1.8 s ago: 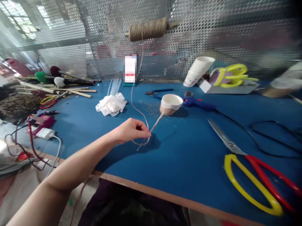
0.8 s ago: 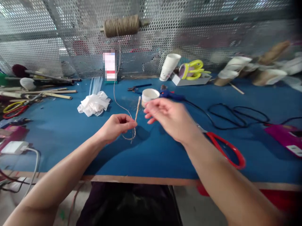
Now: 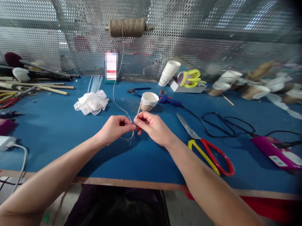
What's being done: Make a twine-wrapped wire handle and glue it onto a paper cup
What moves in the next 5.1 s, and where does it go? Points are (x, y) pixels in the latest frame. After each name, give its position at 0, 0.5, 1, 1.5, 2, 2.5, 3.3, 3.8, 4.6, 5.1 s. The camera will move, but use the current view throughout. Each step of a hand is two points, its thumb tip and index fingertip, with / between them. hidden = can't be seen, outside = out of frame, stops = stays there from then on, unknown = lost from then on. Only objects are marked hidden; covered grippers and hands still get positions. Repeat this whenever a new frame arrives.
twine-wrapped wire: (136, 120) (136, 124) (136, 123) (135, 125) (137, 125) (136, 123) (138, 127) (139, 127) (139, 128) (138, 125)
left hand: (137, 126)/(132, 129) (139, 128)/(133, 132) (138, 130)/(130, 133) (139, 129)/(131, 132) (139, 130)/(132, 132) (138, 129)/(132, 132) (140, 131)/(133, 134) stops
right hand: (133, 120)/(135, 123) (134, 122)/(135, 124) (130, 123)/(135, 127) (131, 123)/(135, 126) (135, 117)/(141, 128) (139, 110)/(137, 116) (134, 123)/(136, 127) (134, 124)/(139, 126) (135, 123)/(138, 128) (133, 122)/(138, 129)

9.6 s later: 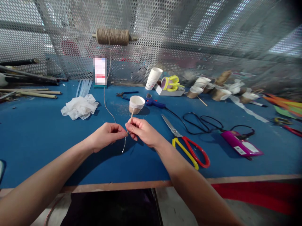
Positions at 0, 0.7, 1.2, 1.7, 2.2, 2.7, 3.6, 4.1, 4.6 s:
jute twine strand: (104, 101) (104, 100) (104, 100) (104, 99) (105, 99) (106, 99) (110, 97) stops

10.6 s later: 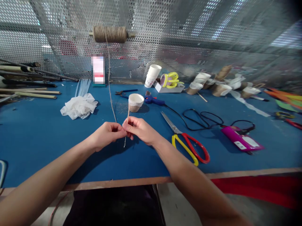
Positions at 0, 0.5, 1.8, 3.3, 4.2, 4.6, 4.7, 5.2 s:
jute twine strand: (110, 93) (109, 92) (107, 85) stops

